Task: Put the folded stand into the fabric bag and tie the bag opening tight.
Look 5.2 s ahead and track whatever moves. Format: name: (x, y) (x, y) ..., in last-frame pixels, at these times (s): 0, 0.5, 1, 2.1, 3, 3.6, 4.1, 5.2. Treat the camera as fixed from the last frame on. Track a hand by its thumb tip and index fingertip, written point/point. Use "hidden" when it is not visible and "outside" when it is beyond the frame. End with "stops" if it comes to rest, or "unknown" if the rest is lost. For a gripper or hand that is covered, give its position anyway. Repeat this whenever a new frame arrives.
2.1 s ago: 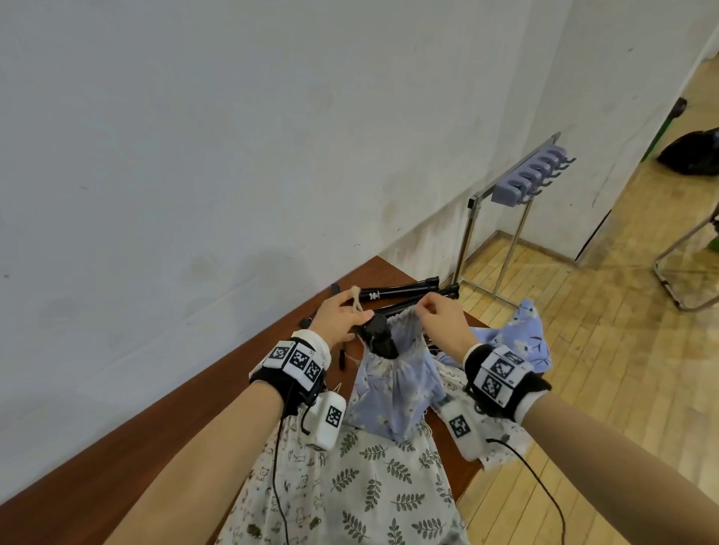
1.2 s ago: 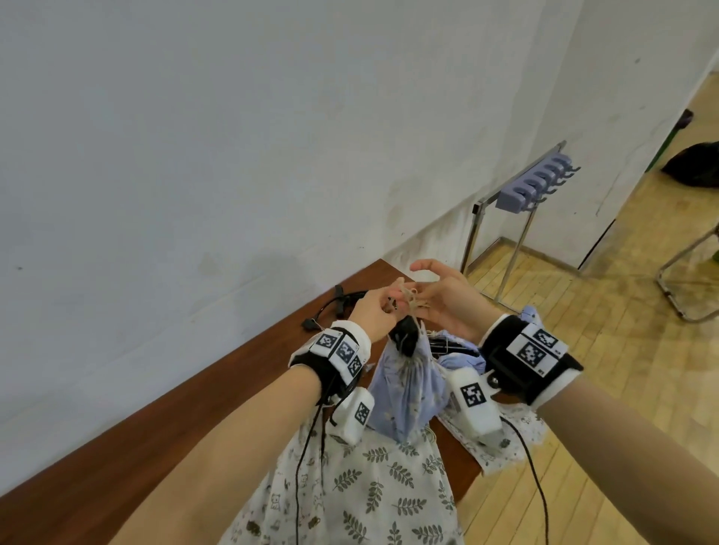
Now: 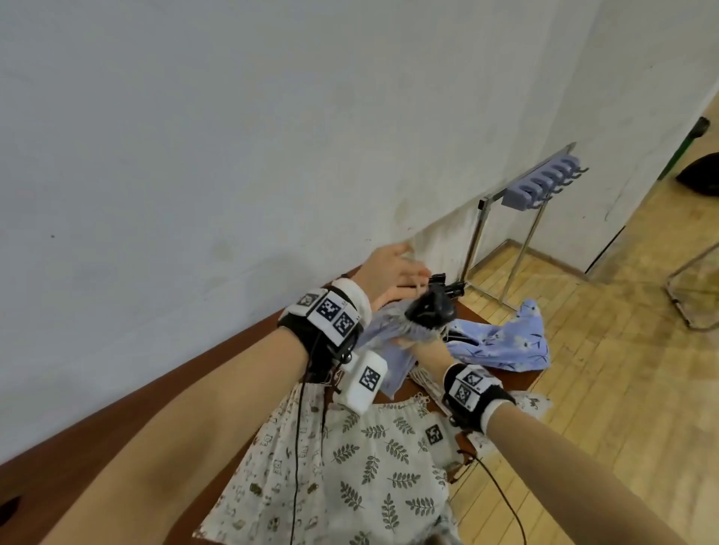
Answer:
blue floral drawstring bag: (391, 343) (459, 316) (489, 304) (478, 333) stops
black folded stand with only its end showing: (430, 308) (420, 315) (413, 320) stops
leaf-print drawstring bag: (382, 472) (382, 472) (382, 472) (385, 447) (389, 425) (377, 408) (370, 389) (385, 424)
black T-handled folded stand (pump): (449, 291) (449, 291) (449, 291) (449, 291) (371, 247) (363, 212) (337, 173) (494, 237)

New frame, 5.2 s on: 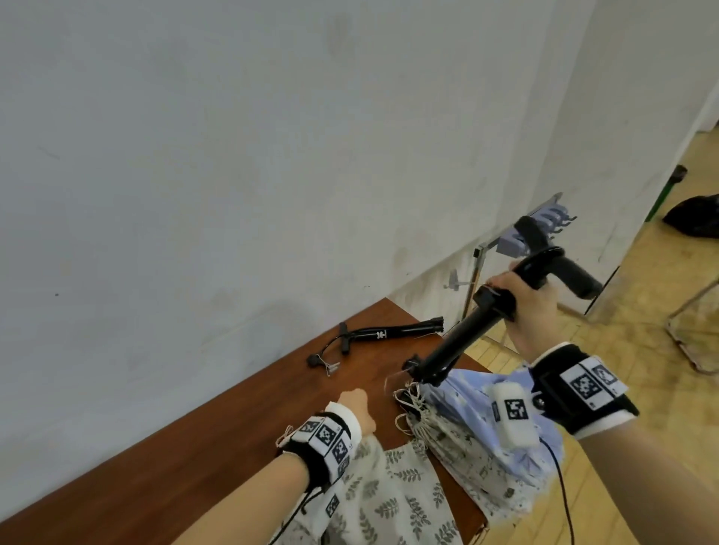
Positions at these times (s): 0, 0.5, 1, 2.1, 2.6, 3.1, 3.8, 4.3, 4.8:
leaf-print drawstring bag: (388, 489) (381, 512) (373, 507) (397, 386) (392, 367) (381, 399) (383, 452) (398, 385) (397, 439)
black T-handled folded stand (pump): (489, 315) (465, 367) (441, 420) (421, 457) (418, 412) (416, 376) (390, 407) (371, 402) (372, 403)
left hand: (364, 421)/(361, 413) (321, 478)/(299, 466) (325, 465)/(322, 469) (392, 360)/(404, 360) (357, 399)/(360, 399) (375, 381)/(381, 374) (404, 437)/(400, 431) (391, 422)/(382, 417) (375, 430)/(382, 410)

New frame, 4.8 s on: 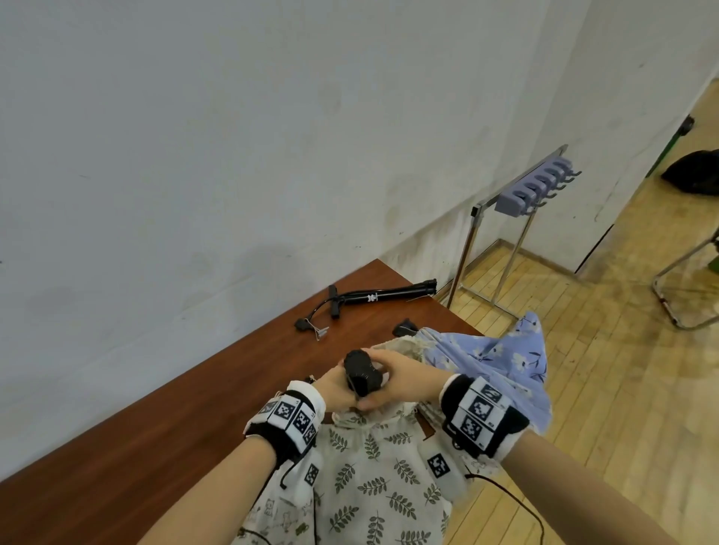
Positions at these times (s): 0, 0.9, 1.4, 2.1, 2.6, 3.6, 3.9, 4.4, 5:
leaf-print drawstring bag: (388, 410) (387, 386) (385, 379) (369, 383) (368, 387) (373, 390) (369, 381) (341, 361) (391, 385)
black T-handled folded stand (pump): (362, 374) (364, 344) (367, 341) (363, 330) (360, 335) (364, 338) (364, 332) (367, 334) (365, 364)
left hand: (365, 400)/(372, 380) (384, 348)/(372, 321) (383, 344)/(372, 319) (369, 343)/(367, 302) (351, 337)/(343, 349) (352, 385)/(345, 384) (340, 327)/(338, 329) (371, 303)/(377, 301) (363, 320)/(366, 327)
right hand: (360, 405)/(345, 364) (400, 329)/(389, 310) (422, 302)/(425, 325) (356, 326)/(345, 283) (356, 326)/(367, 259) (358, 319)/(382, 263) (355, 323)/(377, 263) (366, 331)/(373, 283) (354, 337)/(358, 285)

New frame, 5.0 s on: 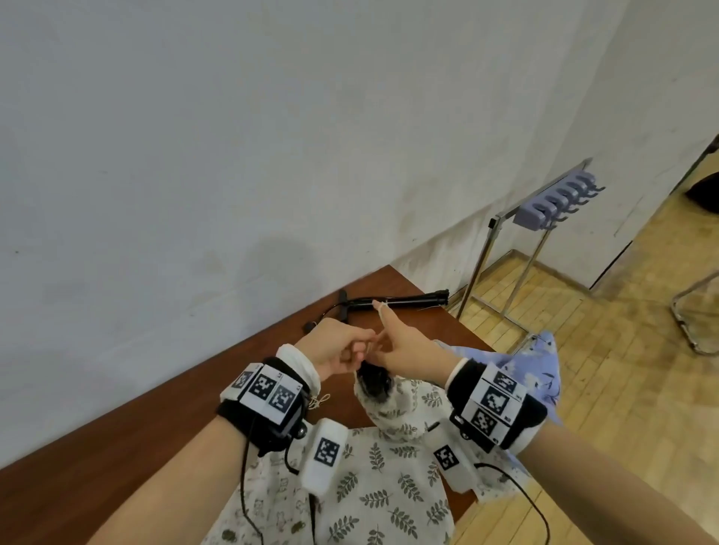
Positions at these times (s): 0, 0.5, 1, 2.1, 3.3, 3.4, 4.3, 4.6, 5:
leaf-print drawstring bag: (402, 407) (404, 405) (416, 402) (353, 394) (270, 434) (277, 419) stops
leaf-print drawstring bag: (384, 494) (384, 494) (384, 494) (384, 494) (372, 474) (374, 471) (390, 410) (394, 389) (396, 378)
black T-handled folded stand (pump): (375, 380) (403, 353) (420, 350) (390, 334) (280, 379) stops
left hand: (376, 334)/(378, 341) (387, 305)/(391, 310) (412, 288)/(425, 293) (421, 368)/(402, 331) (318, 393)/(301, 373) (338, 407)/(332, 386) (358, 369)/(356, 353) (347, 362)/(355, 345) (362, 354)/(366, 349)
right hand: (365, 351)/(372, 296) (390, 331)/(411, 284) (409, 329)/(406, 331) (414, 253)/(420, 269) (381, 429)/(383, 427) (381, 421)/(381, 419) (438, 382)/(428, 357) (447, 364)/(416, 340) (401, 296)/(399, 300)

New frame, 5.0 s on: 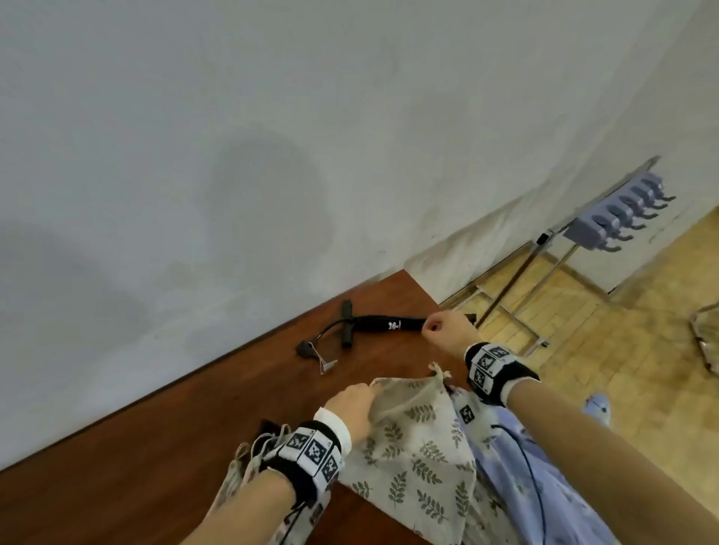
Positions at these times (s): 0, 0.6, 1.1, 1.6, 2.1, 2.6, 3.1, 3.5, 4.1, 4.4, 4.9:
leaf-print drawstring bag: (413, 449) (404, 420) (414, 442) outside outside outside outside outside outside outside outside
black T-handled folded stand (pump) with white logo: (404, 325) (407, 340) (447, 332) (549, 426) outside outside outside outside outside outside outside
left hand: (371, 413)/(376, 401) (371, 385)/(382, 369) (366, 381)/(390, 366) (416, 411)/(422, 361) (507, 484)/(519, 473) (491, 538)/(504, 542) (415, 506)/outside (421, 527)/(448, 517) outside/(547, 491) outside/(540, 534) outside
right hand: (424, 332)/(422, 336) (417, 347)/(411, 334) (454, 346)/(450, 331) (573, 469)/(551, 443) outside/(542, 500) outside/(483, 534) outside/(558, 532) outside outside (480, 522)/(473, 516) unknown

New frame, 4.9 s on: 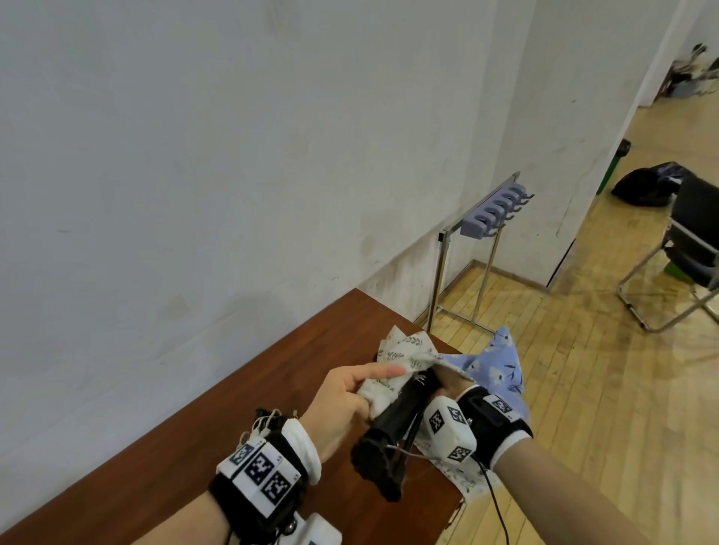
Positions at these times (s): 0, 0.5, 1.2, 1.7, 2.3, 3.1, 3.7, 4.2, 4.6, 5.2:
leaf-print drawstring bag: (399, 365) (393, 393) (365, 451) (351, 441) (343, 403) (374, 440) (383, 448) (404, 434) (410, 437) (400, 430)
black T-handled folded stand (pump) with white logo: (403, 408) (387, 390) (356, 398) (335, 384) (320, 364) (342, 372) (363, 394) (376, 389) (382, 388) (391, 369)
left hand: (364, 424)/(403, 382) (393, 379)/(393, 349) (373, 390)/(362, 396) (357, 364)/(344, 375) (334, 340)/(311, 354) (363, 330)/(321, 346) (386, 390)/(395, 371) (385, 389)/(375, 402) (394, 370)/(388, 351) (349, 411)/(338, 416)

